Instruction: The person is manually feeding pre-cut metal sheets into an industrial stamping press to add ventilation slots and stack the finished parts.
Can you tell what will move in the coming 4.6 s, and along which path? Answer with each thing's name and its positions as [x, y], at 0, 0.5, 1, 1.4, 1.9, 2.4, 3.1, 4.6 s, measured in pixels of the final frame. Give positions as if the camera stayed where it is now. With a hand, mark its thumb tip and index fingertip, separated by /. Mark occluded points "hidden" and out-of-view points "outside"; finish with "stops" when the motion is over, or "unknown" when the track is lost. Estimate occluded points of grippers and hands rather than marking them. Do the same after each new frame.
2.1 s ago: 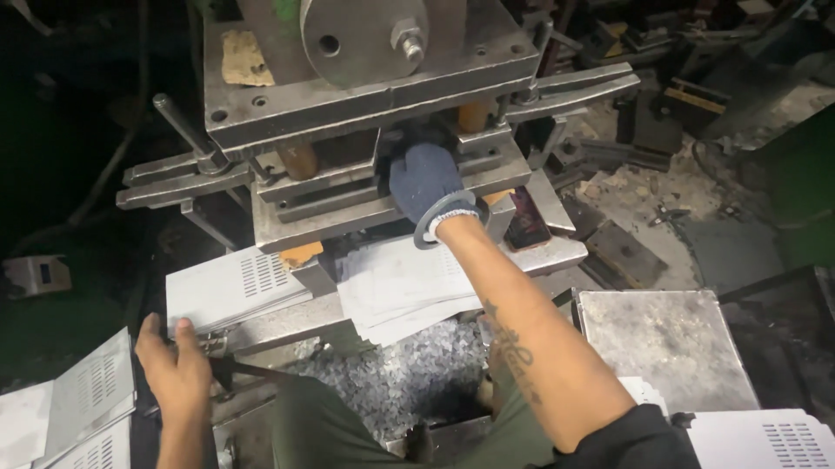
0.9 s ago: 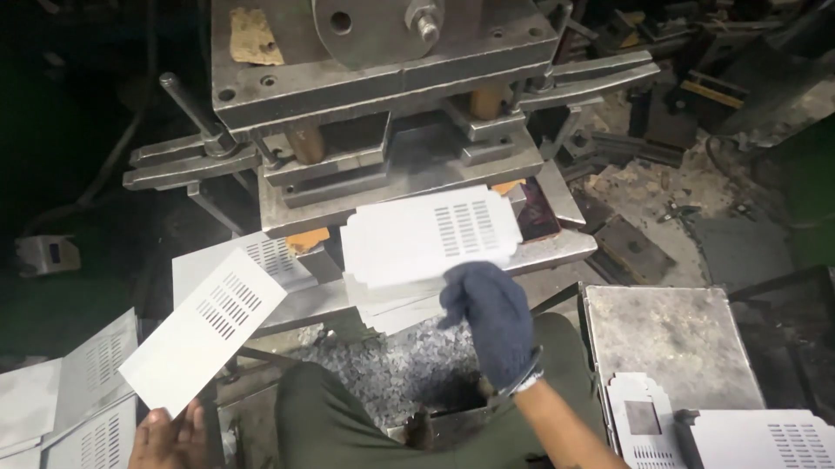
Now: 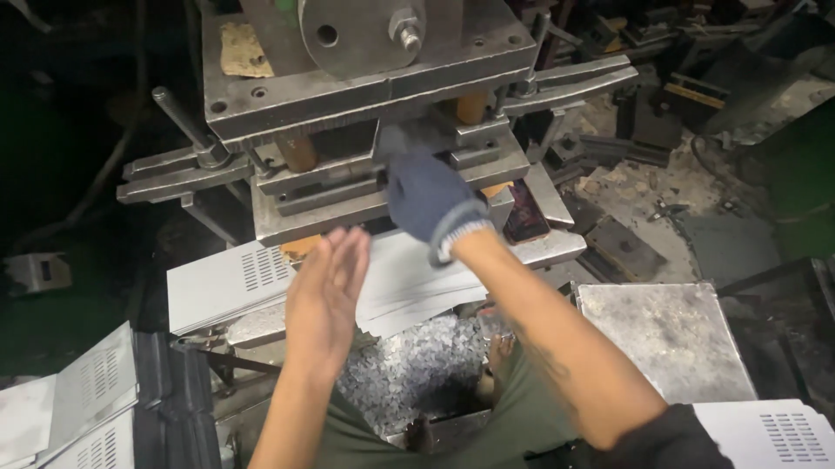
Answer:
slotted metal sheet: hidden hidden hidden hidden [407, 246] [409, 266] stops
slotted metal sheet: [230, 285] [230, 285] [230, 285] [231, 289] [204, 315] [265, 281] hidden [397, 203]
slotted metal sheet: hidden hidden hidden hidden hidden hidden [222, 299] [212, 330]
left hand: [314, 243]/[339, 234] [249, 363]/[267, 351] [188, 310]/[152, 306] [210, 335]/[168, 344] [157, 386]/[174, 386] [188, 356]/[208, 348] [303, 322]/[328, 315] [181, 409]/[195, 399]
right hand: [392, 181]/[396, 181] [396, 160]/[408, 171] [391, 172]/[405, 174] [419, 159]/[420, 163] [448, 278]/[428, 277] [437, 306]/[423, 304] [387, 158]/[400, 165] [442, 235]/[420, 233]

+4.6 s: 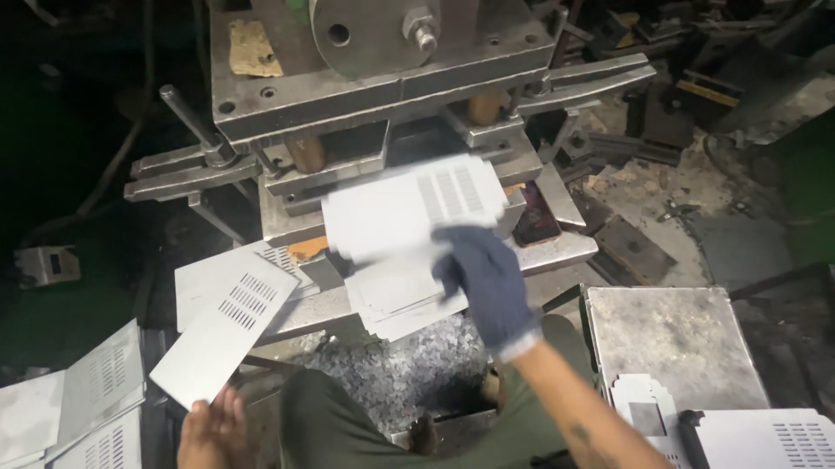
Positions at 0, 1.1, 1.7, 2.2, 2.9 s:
slotted metal sheet: [414, 207] [414, 279] stops
slotted metal sheet: [224, 328] hidden hidden hidden [421, 244]
slotted metal sheet: [209, 278] [209, 278] [209, 278] [240, 284] [209, 329]
left hand: [195, 406]/[208, 396] [342, 285]/[363, 274] [207, 343]/[211, 336] [220, 329]/[176, 338] [172, 404]/[187, 400]
right hand: [457, 239]/[436, 237] [401, 163]/[412, 169] [410, 168]/[417, 170] [413, 165]/[421, 168] [465, 268]/[444, 270]

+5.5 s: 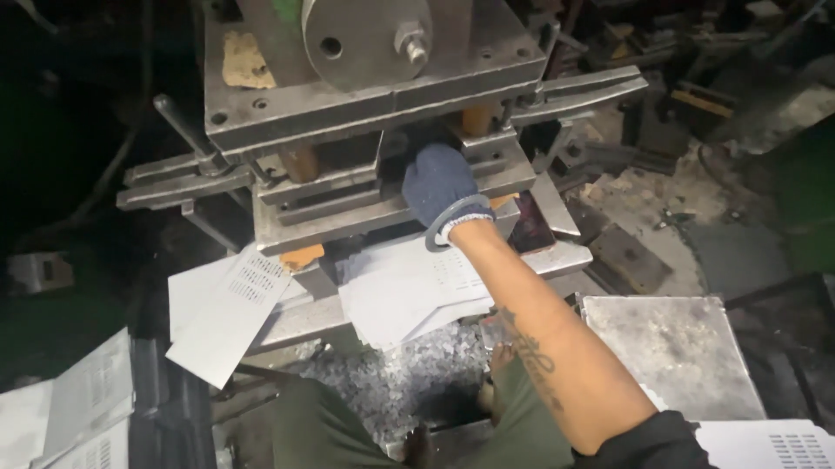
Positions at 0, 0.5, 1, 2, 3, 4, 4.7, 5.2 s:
slotted metal sheet: [230, 315] [230, 315] [226, 323] [218, 356] hidden hidden hidden [420, 285]
slotted metal sheet: [190, 289] [190, 289] [190, 289] [190, 289] [190, 289] [190, 289] [223, 320] [212, 353]
right hand: [412, 165]/[422, 171] [410, 164]/[419, 174] [434, 198]/[411, 199] [458, 293]/[441, 290] [407, 162]/[417, 174] [401, 169]/[412, 171] [417, 171]/[406, 181] [459, 299]/[446, 304]

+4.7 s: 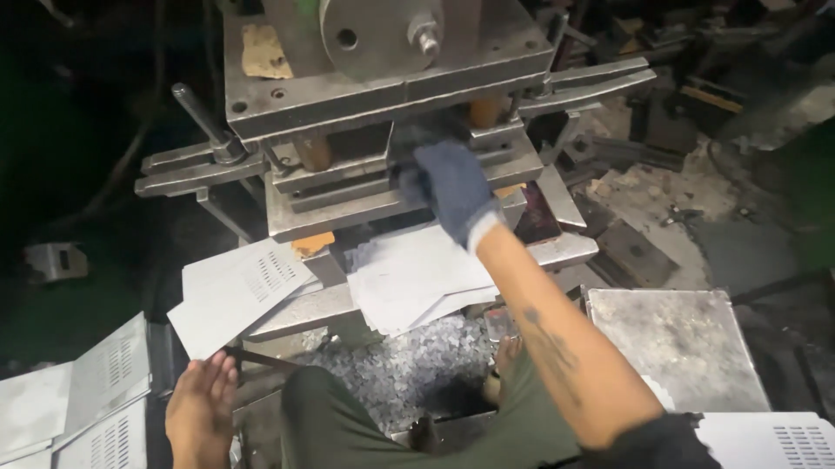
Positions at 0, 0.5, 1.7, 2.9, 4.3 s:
slotted metal sheet: [241, 298] [228, 334] hidden hidden [417, 275]
slotted metal sheet: hidden [240, 278] [240, 278] [249, 284] [428, 174]
left hand: [194, 368]/[204, 361] [153, 411]/[165, 403] [334, 301]/[356, 295] [199, 332]/[198, 332] [346, 228]/[359, 223]
right hand: [427, 162]/[416, 172] [467, 289]/[454, 294] [413, 152]/[422, 162] [421, 150]/[428, 154] [408, 248]/[424, 213]

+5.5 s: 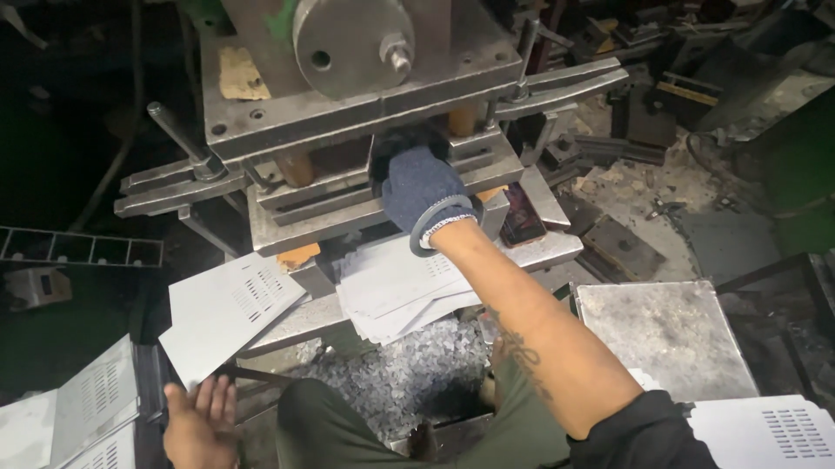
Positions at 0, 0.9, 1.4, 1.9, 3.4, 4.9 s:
slotted metal sheet: hidden [401, 249] [402, 319] [402, 319] [402, 319] hidden
slotted metal sheet: [231, 315] [201, 360] [359, 267] [392, 241] hidden [421, 271]
left hand: [168, 392]/[198, 383] [152, 434]/[159, 426] [260, 331]/[271, 322] [299, 292]/[316, 287] [180, 329]/[183, 337] unknown
right hand: [387, 183]/[400, 178] [451, 292]/[430, 268] [464, 304]/[450, 285] [450, 295]/[441, 287] [383, 183]/[400, 175] [469, 302]/[453, 306]

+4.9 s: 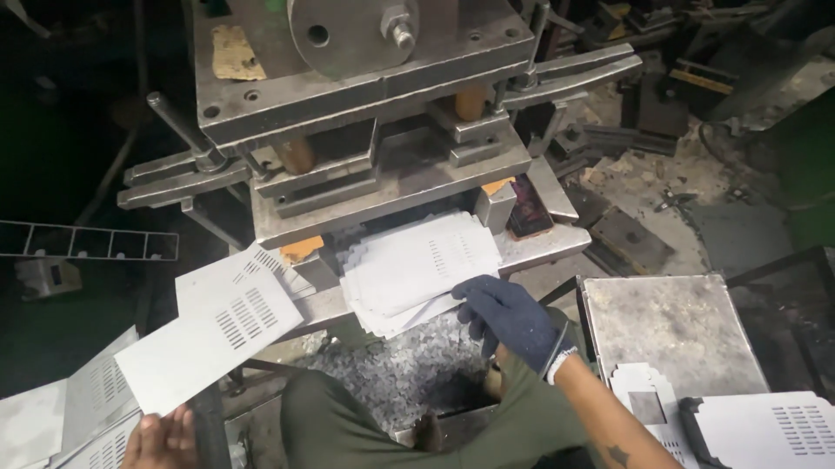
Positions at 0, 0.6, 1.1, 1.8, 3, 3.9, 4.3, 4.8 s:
slotted metal sheet: [423, 264] [392, 294] [392, 294] [392, 294] [392, 294] hidden hidden hidden
slotted metal sheet: hidden [396, 203] [398, 200] hidden hidden [425, 265] [400, 276] [400, 276]
slotted metal sheet: [241, 267] [241, 267] [241, 267] [241, 267] [229, 314] [244, 307] [403, 181] hidden
right hand: [472, 296]/[456, 300] [407, 269]/[399, 260] [412, 247]/[402, 252] [410, 149]/[417, 160] [401, 156]/[407, 156] [471, 292]/[457, 293] [411, 252]/[406, 228] [391, 158]/[402, 162]

